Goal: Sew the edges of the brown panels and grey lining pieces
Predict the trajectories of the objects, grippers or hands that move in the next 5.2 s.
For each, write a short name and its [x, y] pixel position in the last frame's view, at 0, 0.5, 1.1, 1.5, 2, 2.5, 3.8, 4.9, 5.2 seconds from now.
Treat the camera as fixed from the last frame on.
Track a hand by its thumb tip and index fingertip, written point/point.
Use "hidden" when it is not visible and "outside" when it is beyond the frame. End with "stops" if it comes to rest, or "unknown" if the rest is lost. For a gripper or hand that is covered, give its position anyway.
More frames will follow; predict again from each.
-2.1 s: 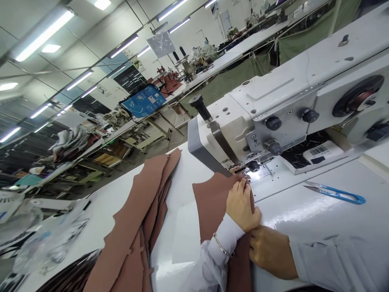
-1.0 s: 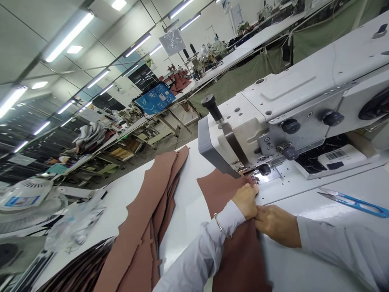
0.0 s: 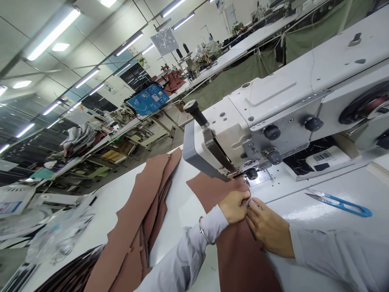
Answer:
narrow brown fabric panel: [237, 239] [239, 236] [247, 250] [243, 239] [229, 210] [240, 232] hidden [235, 204] [235, 204]
small black label: hidden hidden hidden hidden hidden hidden hidden [253, 227] [254, 217]
left hand: [244, 210]/[251, 209] [244, 201]/[253, 203] [253, 207]/[252, 193] [247, 196]/[249, 189] [250, 206]/[252, 196] [245, 194]/[247, 185] [298, 159]/[304, 156] [257, 228]/[254, 226] [253, 225]/[251, 219]
right hand: [251, 233]/[244, 214] [256, 229]/[246, 213] [271, 261]/[260, 243] [262, 243]/[253, 232] [258, 259]/[254, 250] [252, 235]/[245, 227] unknown

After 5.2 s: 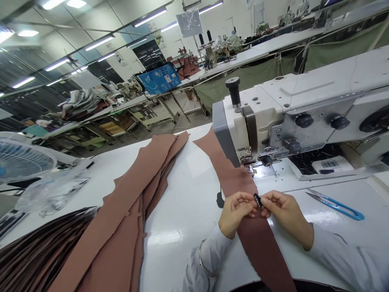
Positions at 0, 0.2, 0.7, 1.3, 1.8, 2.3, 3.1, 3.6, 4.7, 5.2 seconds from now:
narrow brown fabric panel: [241, 187] [241, 187] [244, 207] [245, 211] [243, 213] [243, 213] [243, 212] [242, 208] [240, 208] [236, 205]
small black label: [258, 200] [257, 208] [253, 192] [249, 178] [249, 179] [251, 176] [250, 175] [249, 173] [245, 173] hidden
left hand: [257, 206]/[254, 202] [261, 201]/[254, 204] [240, 178]/[243, 178] [246, 182]/[250, 183] [247, 183]/[252, 184] [247, 181]/[253, 181] [250, 179]/[253, 179] [248, 178]/[253, 177] [245, 178]/[250, 174] [243, 179]/[249, 173]
right hand: [261, 199]/[260, 205] [260, 203]/[258, 208] [263, 248]/[246, 213] [255, 219]/[245, 209] [251, 214]/[245, 201] [252, 215]/[244, 201] [251, 215]/[244, 202] [251, 210]/[243, 198] [248, 207]/[241, 198] [246, 215]/[237, 205]

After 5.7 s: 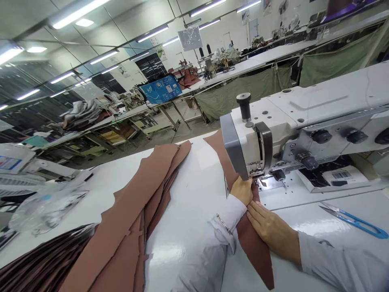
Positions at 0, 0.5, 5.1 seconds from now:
narrow brown fabric panel: [242, 213] [236, 178] hidden
left hand: [249, 185]/[255, 178] [247, 183]/[244, 170] [310, 239]/[312, 233]
right hand: [256, 225]/[246, 214] [254, 225]/[241, 212] [256, 245]/[255, 230]

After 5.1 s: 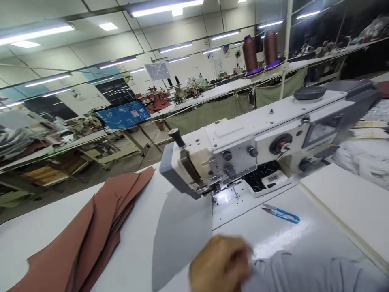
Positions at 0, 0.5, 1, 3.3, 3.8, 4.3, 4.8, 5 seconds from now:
wide brown panel with grey backing: [181, 235] [181, 235] [174, 228] [160, 268] outside outside outside outside
white barcode label: hidden hidden [227, 228] [199, 232] [205, 233] [206, 240] [205, 238] [205, 234]
left hand: [246, 244]/[249, 237] [270, 178]/[266, 174] [222, 220]/[226, 227] [208, 245]/[217, 233] [205, 251]/[218, 238] [208, 254]/[218, 240] [208, 256]/[218, 240] [208, 252]/[219, 237]

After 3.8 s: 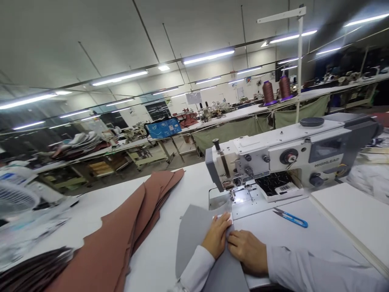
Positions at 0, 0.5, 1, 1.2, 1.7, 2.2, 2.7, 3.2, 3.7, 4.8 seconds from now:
wide brown panel with grey backing: [210, 264] [219, 288] [219, 283] [221, 276] [220, 253] [220, 242] [222, 240] [221, 237] [218, 232] hidden
white barcode label: [224, 218] [225, 222] [224, 221] [224, 219] [224, 212] [224, 208] [225, 205] [226, 203] [223, 199] hidden
blue thread snips: [291, 218] [291, 218] [291, 218] [291, 218] [291, 218] [291, 218] [291, 218] [291, 218] [291, 218] [269, 229]
left hand: [223, 231]/[233, 224] [225, 234]/[234, 226] [225, 235]/[234, 225] [225, 233]/[234, 224] [225, 227]/[234, 216] [226, 222]/[234, 213] [227, 217]/[235, 209] [226, 216]/[234, 207] [226, 209]/[232, 202] unknown
right hand: [232, 254]/[231, 252] [236, 244]/[227, 244] [236, 240]/[229, 244] [236, 236]/[233, 243] [235, 228]/[232, 235] [236, 223]/[233, 230] [238, 219]/[234, 226] [237, 215]/[232, 222] [232, 219]/[231, 226] [271, 231]/[271, 229]

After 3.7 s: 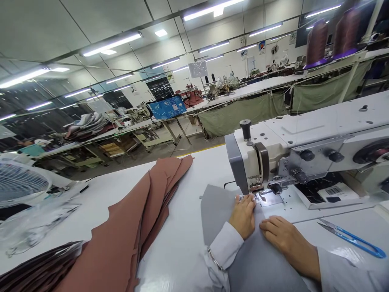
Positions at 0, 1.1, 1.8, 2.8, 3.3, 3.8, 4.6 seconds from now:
wide brown panel with grey backing: [250, 255] hidden outside outside outside [173, 260] [186, 276]
white barcode label: [246, 199] hidden hidden [221, 256] hidden hidden hidden
blue thread snips: [354, 239] [321, 251] [227, 289] [238, 254] [287, 242] outside outside
right hand: [268, 236]/[264, 242] [328, 259]/[324, 252] [234, 279]/[229, 268] [242, 237]/[246, 234] [281, 230]/[284, 228] unknown

